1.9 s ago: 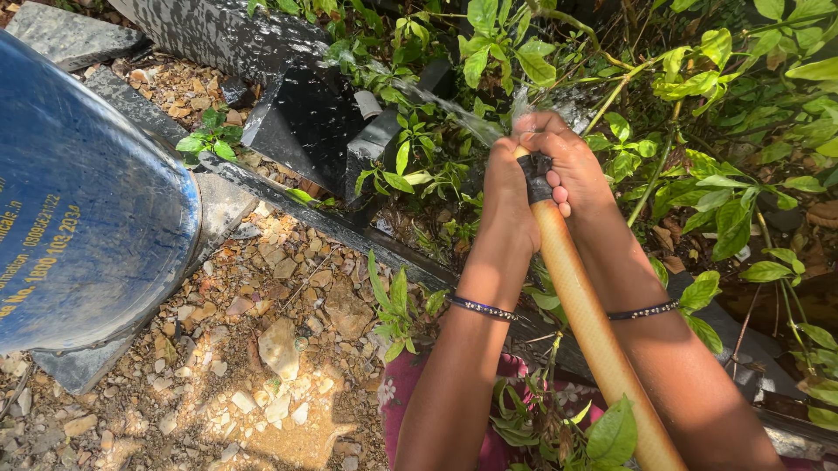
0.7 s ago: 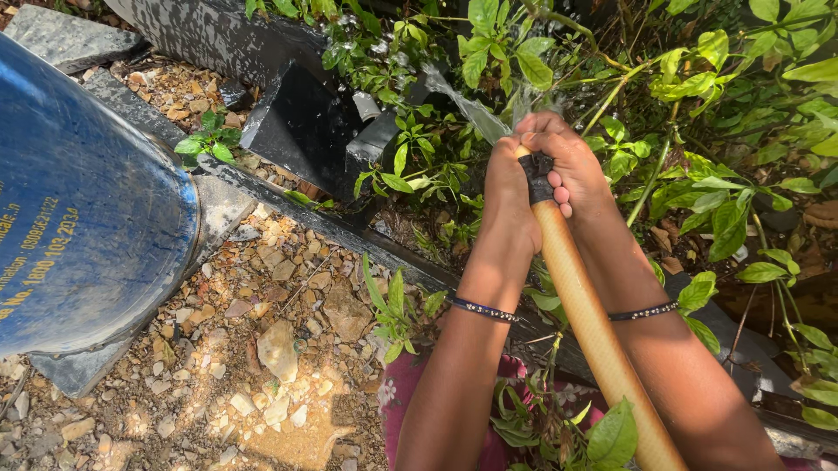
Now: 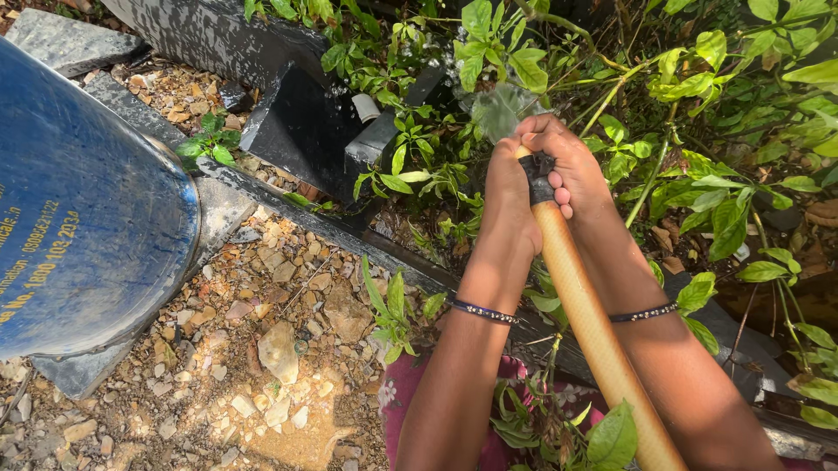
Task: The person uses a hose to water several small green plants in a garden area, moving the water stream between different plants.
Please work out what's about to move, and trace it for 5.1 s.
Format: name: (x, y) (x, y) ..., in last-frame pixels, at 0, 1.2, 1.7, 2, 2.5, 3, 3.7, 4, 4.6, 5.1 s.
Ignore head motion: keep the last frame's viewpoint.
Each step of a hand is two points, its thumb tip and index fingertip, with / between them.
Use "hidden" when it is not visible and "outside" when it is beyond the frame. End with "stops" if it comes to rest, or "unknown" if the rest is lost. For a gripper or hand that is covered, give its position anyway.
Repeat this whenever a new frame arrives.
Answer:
right hand: (534, 136)/(525, 134) (531, 138)/(543, 89) (533, 134)/(533, 104) (534, 136)/(531, 103) (534, 132)/(528, 103) (530, 137)/(524, 100) (528, 139)/(515, 137) (530, 135)/(530, 152) stops

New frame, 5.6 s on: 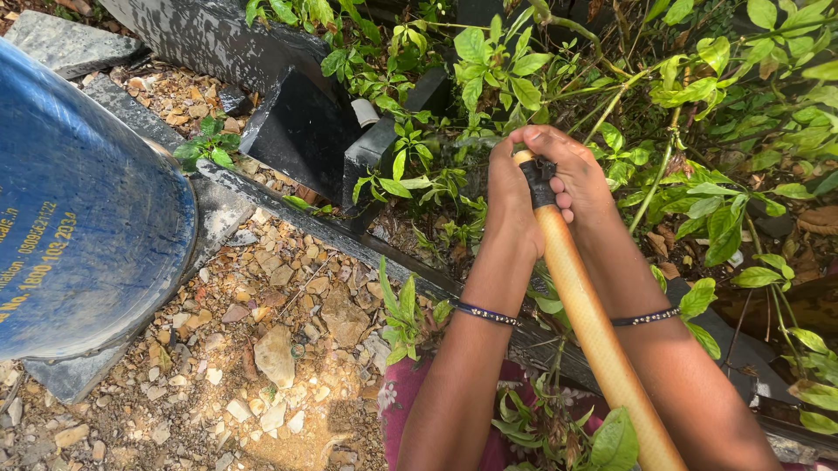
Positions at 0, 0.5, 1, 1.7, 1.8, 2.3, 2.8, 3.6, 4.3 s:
left hand: (503, 138)/(547, 155) (514, 142)/(546, 155) (515, 143)/(548, 155) (518, 141)/(552, 164) (517, 142)/(552, 164) (515, 144)/(551, 156) (517, 146)/(553, 145) (521, 150)/(555, 168) (514, 151)/(557, 155)
right hand: (534, 134)/(516, 140) (528, 146)/(503, 128) (534, 148)/(513, 131) (534, 147)/(518, 133) (534, 147)/(519, 136) (533, 144)/(518, 137) (538, 147)/(520, 141) (541, 150)/(524, 145) (539, 152)/(525, 153)

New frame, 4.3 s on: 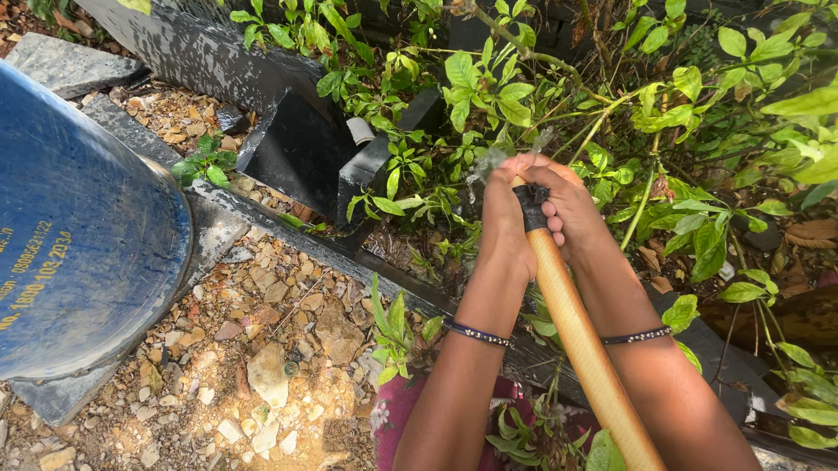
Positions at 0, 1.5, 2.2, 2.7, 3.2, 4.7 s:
yellow garden hose with black taped end: (572, 324) (581, 330) (597, 342) (618, 354) (650, 371) (829, 469)
left hand: (501, 168)/(543, 172) (525, 157)/(554, 185) (539, 142)/(575, 177) (574, 149)/(619, 172) (631, 162)/(660, 198) outside
right hand: (525, 168)/(512, 170) (541, 154)/(528, 171) (570, 154)/(538, 157) (607, 166)/(585, 177) (660, 191)/(635, 189) outside

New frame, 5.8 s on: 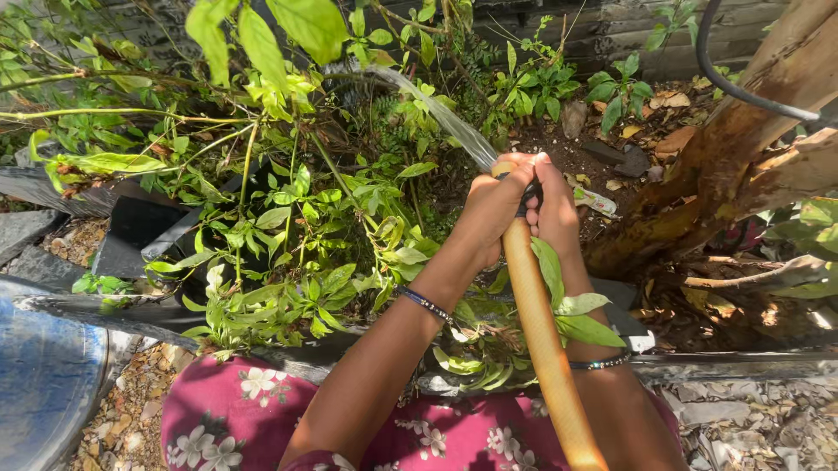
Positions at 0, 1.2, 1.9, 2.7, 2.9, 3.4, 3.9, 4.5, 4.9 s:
yellow garden hose with black taped end: (538, 327) (553, 360) (560, 357) (554, 359) (554, 358) (556, 352) (557, 349) (558, 337) (560, 339)
left hand: (533, 162)/(539, 167) (550, 178)/(561, 189) (549, 178)/(555, 189) (521, 188)/(534, 203) (524, 189)/(536, 201) (531, 181)/(544, 193) (529, 180)/(543, 189) (537, 175)/(550, 188) (536, 173)/(549, 187)
right hand: (546, 160)/(530, 185) (531, 196)/(529, 185) (542, 175)/(530, 179) (526, 185)/(506, 189) (527, 186)/(507, 189) (537, 178)/(517, 183) (534, 177)/(515, 185) (538, 172)/(518, 178) (540, 168)/(516, 175)

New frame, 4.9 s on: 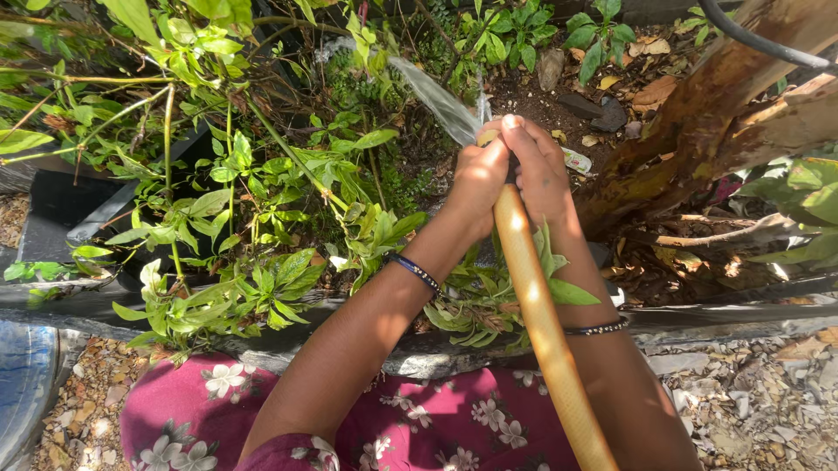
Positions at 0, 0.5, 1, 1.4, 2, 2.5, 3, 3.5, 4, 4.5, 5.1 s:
yellow garden hose with black taped end: (538, 307) (534, 325) (532, 326) (529, 325) (533, 325) (535, 327) (536, 328) (529, 326) (529, 327) stops
left hand: (509, 129)/(524, 143) (501, 126)/(518, 136) (504, 122)/(521, 129) (494, 123)/(514, 130) (500, 122)/(520, 131) (503, 126)/(521, 135) (498, 126)/(518, 146) (457, 118)/(495, 129) (461, 125)/(492, 134) stops
right hand: (513, 123)/(487, 132) (507, 123)/(487, 132) (515, 122)/(491, 136) (506, 124)/(486, 133) (511, 123)/(491, 136) (508, 123)/(487, 135) (507, 122)/(481, 129) (497, 126)/(480, 128) (494, 126)/(474, 129) (491, 135)/(473, 136) (486, 133)/(469, 137)

